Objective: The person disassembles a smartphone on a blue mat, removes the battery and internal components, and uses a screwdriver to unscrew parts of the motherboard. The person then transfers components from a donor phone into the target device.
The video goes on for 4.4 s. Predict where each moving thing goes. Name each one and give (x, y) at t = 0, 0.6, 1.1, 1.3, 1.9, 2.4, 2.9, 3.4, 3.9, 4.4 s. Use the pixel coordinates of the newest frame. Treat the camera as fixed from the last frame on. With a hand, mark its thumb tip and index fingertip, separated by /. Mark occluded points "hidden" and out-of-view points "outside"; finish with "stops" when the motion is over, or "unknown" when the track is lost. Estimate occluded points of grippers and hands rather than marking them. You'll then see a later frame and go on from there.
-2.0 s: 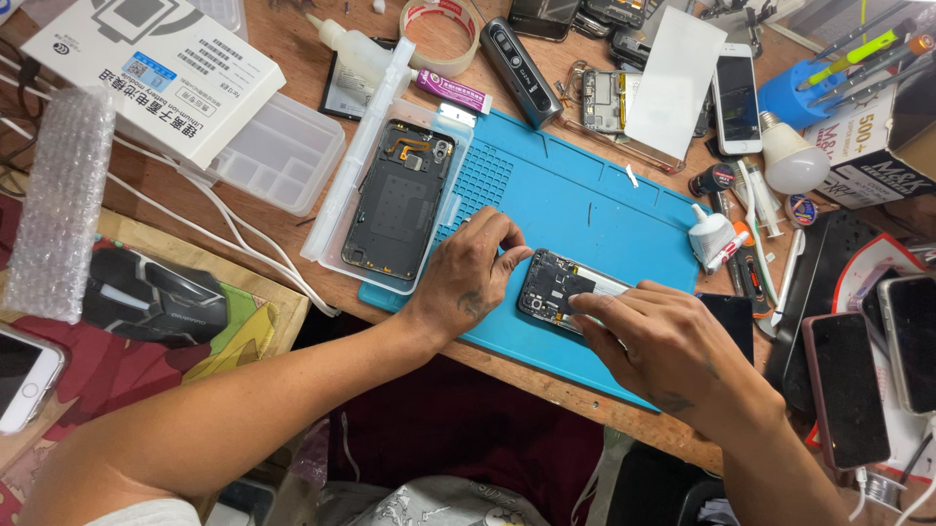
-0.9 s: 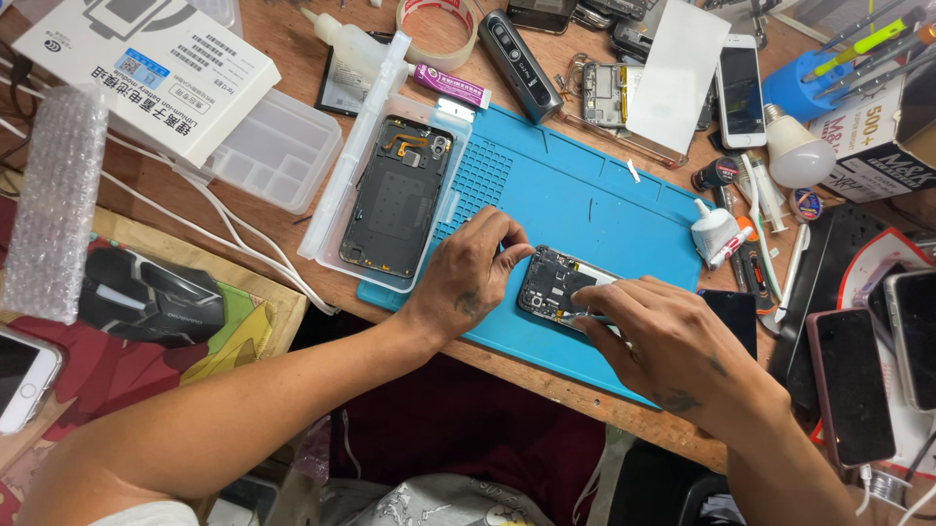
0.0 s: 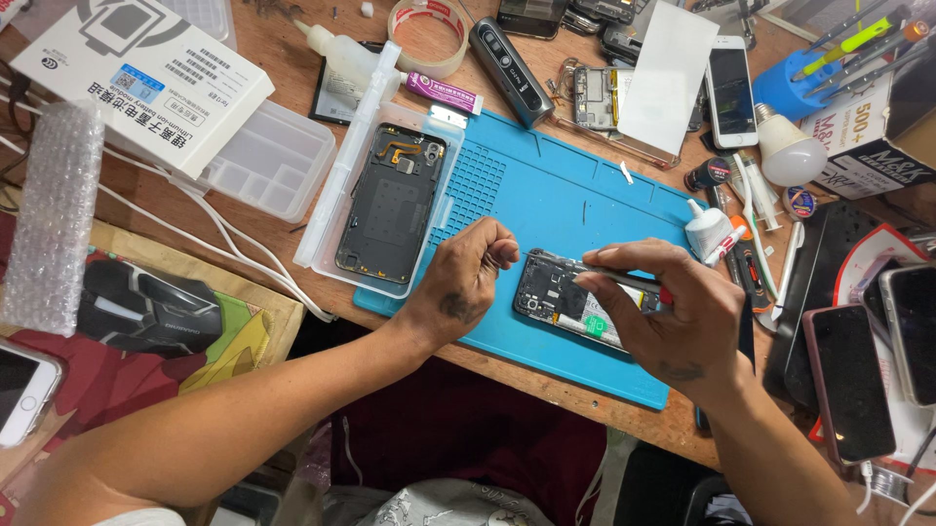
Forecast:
silver precision screwdriver with red cap: (607, 273) (590, 272) (588, 272) (587, 272) (591, 273) (592, 274) (591, 274) (589, 277) (584, 304) (579, 306)
left hand: (506, 248)/(510, 259) (513, 237)/(504, 264) (513, 241)/(507, 266) (512, 243)/(505, 266) (501, 254)/(506, 265) (504, 252)/(505, 267) (514, 242)/(507, 266) (513, 237)/(513, 267) (508, 243)/(521, 242) (507, 248)/(522, 244)
right hand: (584, 285)/(604, 256) (568, 287)/(585, 257) (570, 286)/(585, 258) (569, 286)/(585, 259) (569, 291)/(584, 259) (574, 285)/(589, 258) (572, 285)/(587, 258) (566, 289)/(585, 262) (559, 318)/(560, 291) (552, 321)/(554, 292)

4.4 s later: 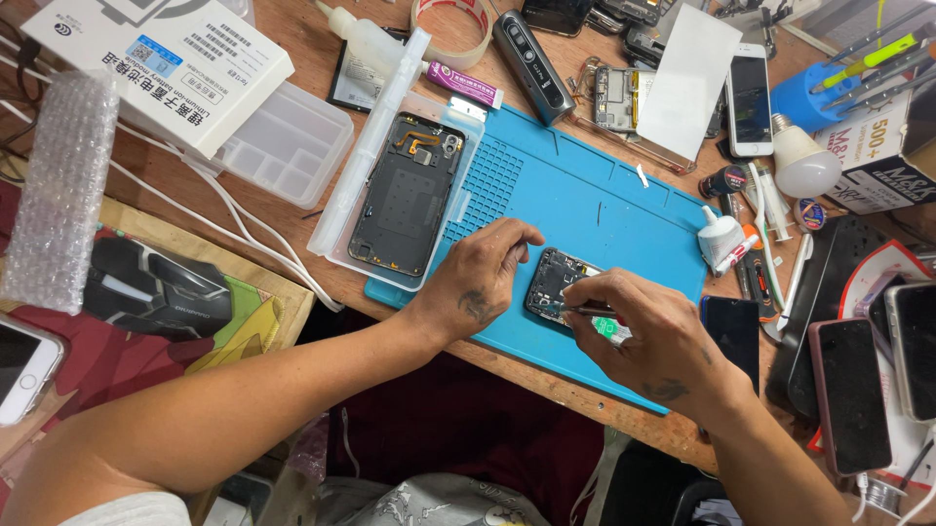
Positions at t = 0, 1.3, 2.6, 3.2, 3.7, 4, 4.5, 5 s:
silver precision screwdriver with red cap: (597, 311) (583, 311) (561, 316) (494, 135) (467, 116) (546, 153) (634, 259) (631, 284)
left hand: (523, 248)/(538, 245) (522, 252)/(537, 246) (523, 255)/(535, 248) (528, 262)/(534, 253) (524, 270)/(538, 257) (529, 261)/(532, 252) (553, 264)/(539, 239) (549, 266)/(541, 247)
right hand: (568, 325)/(572, 296) (561, 302)/(555, 278) (534, 329)/(546, 308) (491, 144)/(500, 139) (463, 123)/(473, 118) (532, 161)/(547, 162) (629, 269)/(651, 271) (614, 288)/(637, 288)

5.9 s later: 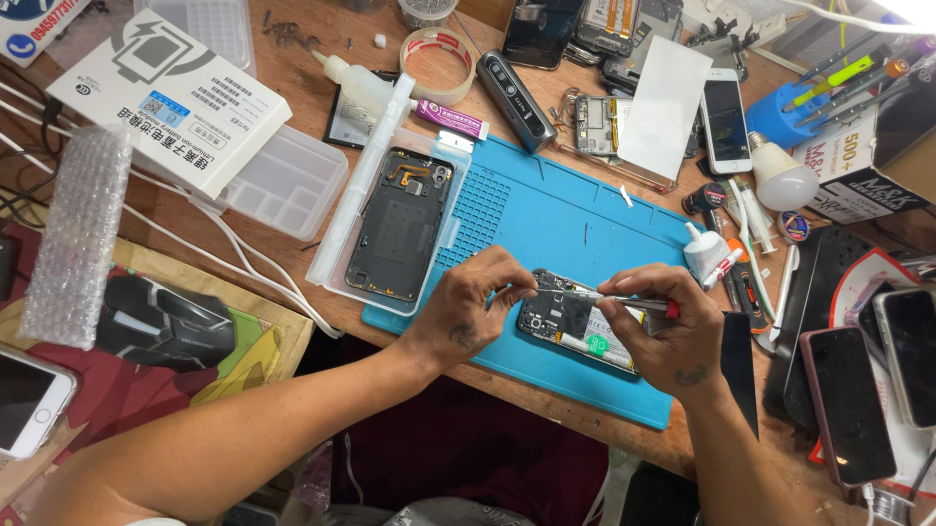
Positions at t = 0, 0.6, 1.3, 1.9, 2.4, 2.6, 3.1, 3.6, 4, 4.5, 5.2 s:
silver precision screwdriver with red cap: (611, 298) (608, 290) (602, 306) (562, 286) (562, 290) (574, 297) (567, 295) (565, 297) (561, 301) (559, 301) (444, 138)
left hand: (531, 293)/(530, 294) (533, 300)/(536, 285) (511, 276)/(533, 267) (506, 275)/(530, 262) (508, 276)/(530, 264) (509, 276)/(531, 264) (511, 279)/(530, 270) stops
right hand: (603, 304)/(621, 288) (602, 299)/(643, 264) (580, 312)/(607, 277) (547, 297)/(543, 260) (549, 294)/(545, 269) (546, 302)/(554, 278) (546, 301)/(550, 270) (541, 300)/(546, 277) (538, 312)/(545, 285) (540, 318)/(553, 293) (428, 145)/(442, 125)

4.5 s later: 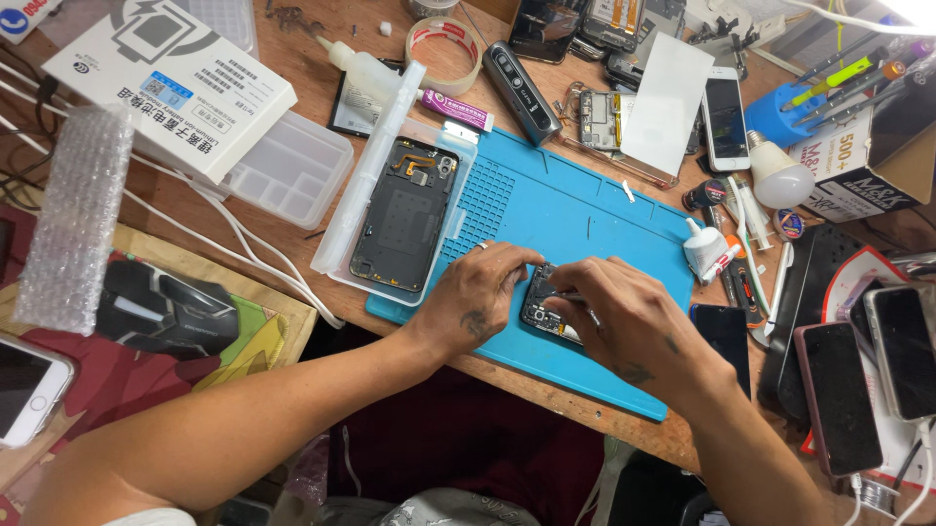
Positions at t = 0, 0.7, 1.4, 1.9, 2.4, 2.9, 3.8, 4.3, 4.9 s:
silver precision screwdriver with red cap: (567, 295) (455, 129) (481, 135) (607, 251) (617, 273) (615, 275) (618, 285) (618, 288) (589, 270)
left hand: (518, 273)/(537, 262) (513, 278)/(537, 258) (520, 272)/(532, 257) (540, 267)/(523, 239) (539, 276)/(535, 255) (535, 271)/(532, 270) (538, 284)/(550, 259) (519, 272)/(538, 251) (519, 271)/(537, 255)
right hand: (547, 312)/(561, 287) (438, 136)/(453, 117) (471, 146)/(487, 126) (604, 263)/(624, 242) (607, 286)/(625, 266) (603, 289)/(621, 269) (603, 293)/(621, 270) (591, 293)/(607, 271) (555, 276)/(574, 239)

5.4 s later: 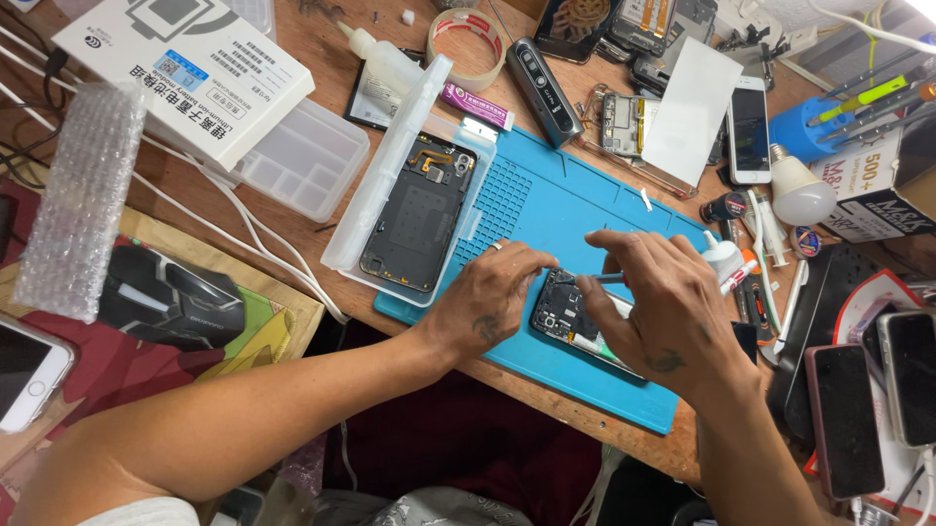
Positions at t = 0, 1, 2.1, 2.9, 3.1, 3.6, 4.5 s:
silver precision screwdriver with red cap: (605, 278) (619, 278) (630, 280) (642, 232) (636, 235) stops
left hand: (530, 277)/(552, 264) (533, 278)/(556, 264) (531, 278)/(552, 261) (539, 306)/(566, 288) (545, 305)/(563, 285) (535, 298)/(555, 286) (534, 294)/(551, 282)
right hand: (586, 279)/(591, 251) (582, 278)/(584, 248) (581, 288)/(592, 257) (646, 237)/(653, 220) (631, 230)/(654, 209) (614, 231)/(619, 221) (611, 256)/(650, 236)

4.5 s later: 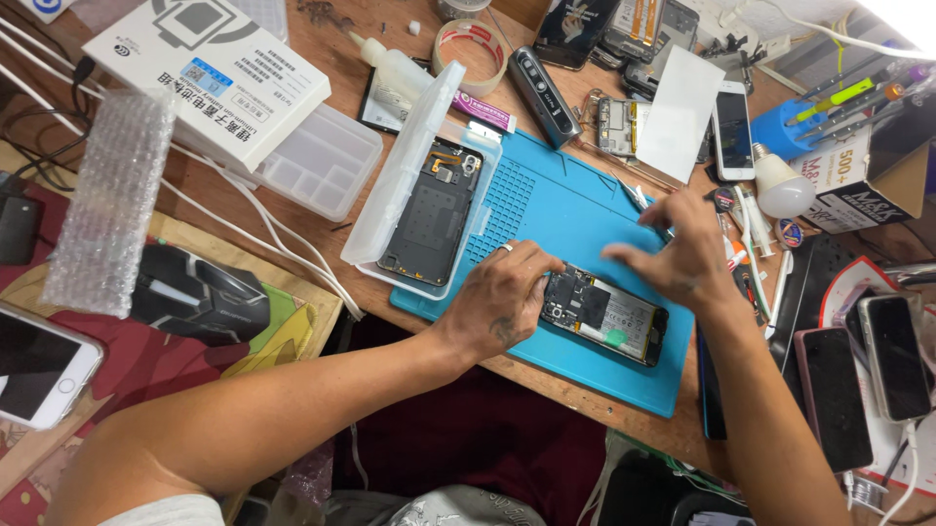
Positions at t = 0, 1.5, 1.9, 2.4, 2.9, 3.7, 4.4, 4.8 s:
black phone back cover with orange flex cable: (431, 213) (431, 213) (425, 220) (445, 197) (531, 177) (642, 240) (612, 257) (626, 255)
right hand: (611, 247)/(646, 226) (475, 153)/(481, 151) (471, 155)/(480, 156) (503, 140)/(517, 144) (597, 130)/(605, 139) (648, 178)/(632, 169) (597, 237)/(593, 228) (583, 270)/(586, 260)

